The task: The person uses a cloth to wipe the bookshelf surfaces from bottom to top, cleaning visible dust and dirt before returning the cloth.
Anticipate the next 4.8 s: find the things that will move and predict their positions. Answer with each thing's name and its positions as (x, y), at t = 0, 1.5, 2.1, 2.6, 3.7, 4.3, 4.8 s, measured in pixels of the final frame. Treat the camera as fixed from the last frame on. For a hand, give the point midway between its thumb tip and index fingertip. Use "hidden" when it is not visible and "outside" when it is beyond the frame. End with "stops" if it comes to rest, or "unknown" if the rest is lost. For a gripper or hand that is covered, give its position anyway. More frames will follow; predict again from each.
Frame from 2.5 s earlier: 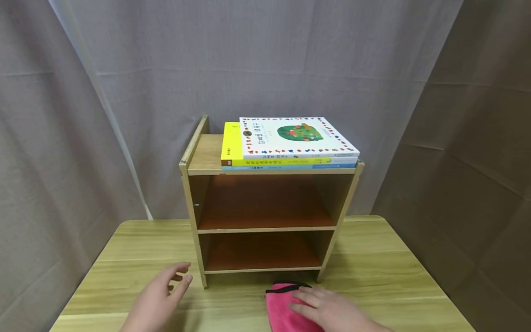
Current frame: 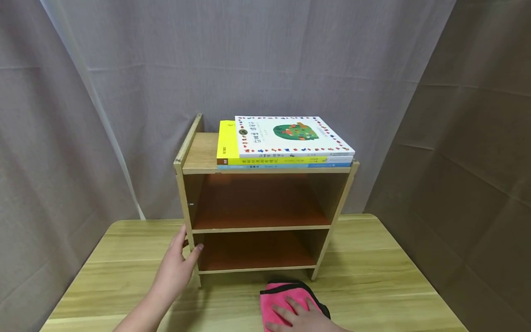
pink cloth with black trim: (289, 305) (287, 299) (292, 295) (298, 294) (298, 294) (292, 288) (288, 287)
right hand: outside (303, 319) (314, 309) (316, 301) (301, 298) (296, 291) (293, 288)

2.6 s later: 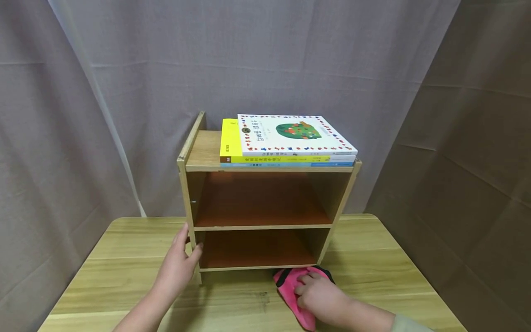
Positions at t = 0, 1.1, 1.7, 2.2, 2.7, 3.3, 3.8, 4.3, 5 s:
pink cloth with black trim: (299, 292) (298, 292) (293, 286) (288, 286) (282, 285) (273, 284) (263, 285) (255, 284) (244, 283)
right hand: (317, 300) (302, 297) (297, 290) (293, 286) (289, 285) (280, 285) (269, 285) (261, 283) (250, 282)

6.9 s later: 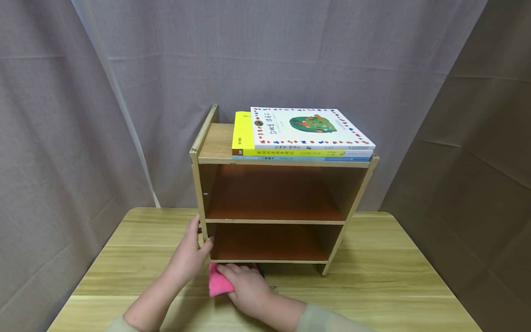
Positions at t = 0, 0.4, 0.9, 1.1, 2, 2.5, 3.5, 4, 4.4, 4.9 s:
pink cloth with black trim: (227, 277) (225, 278) (224, 279) (223, 279) (224, 283) (228, 284) (249, 288) (269, 292) (288, 294) (307, 291)
right hand: (230, 275) (228, 276) (226, 279) (226, 280) (229, 281) (231, 283) (256, 287) (277, 290) (299, 293) (320, 291)

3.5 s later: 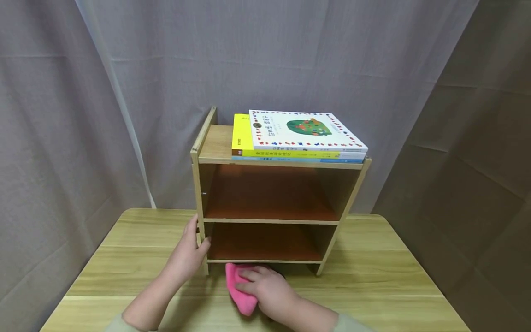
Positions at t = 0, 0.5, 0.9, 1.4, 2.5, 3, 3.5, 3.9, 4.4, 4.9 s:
pink cloth with black trim: (246, 287) (265, 290) (284, 292) (302, 289) (340, 292) (350, 287) (343, 284) (335, 286) (323, 290) (317, 289)
right hand: (252, 286) (273, 289) (294, 292) (315, 289) (353, 294) (366, 281) (356, 261) (345, 264) (338, 272) (336, 271)

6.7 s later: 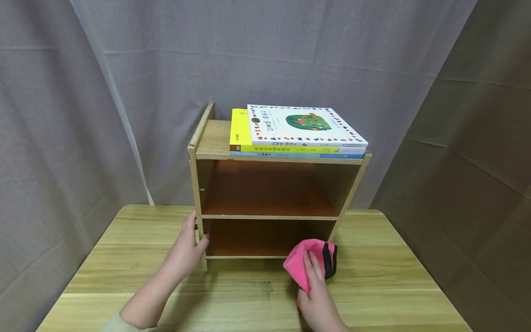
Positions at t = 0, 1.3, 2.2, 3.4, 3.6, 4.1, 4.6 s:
pink cloth with black trim: (309, 263) (303, 263) (294, 261) (277, 261) (273, 261) (266, 260) (261, 260)
right hand: (312, 268) (303, 273) (291, 273) (274, 271) (269, 270) (260, 270) (255, 270)

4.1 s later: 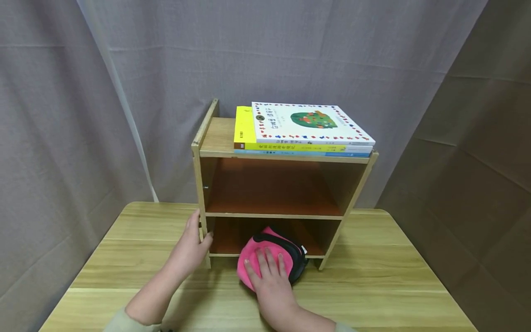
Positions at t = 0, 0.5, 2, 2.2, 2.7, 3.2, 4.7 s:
pink cloth with black trim: (270, 259) (264, 259) (250, 258) (248, 258) (242, 257) (239, 258) (237, 258)
right hand: (264, 269) (258, 269) (242, 268) (239, 268) (233, 268) stops

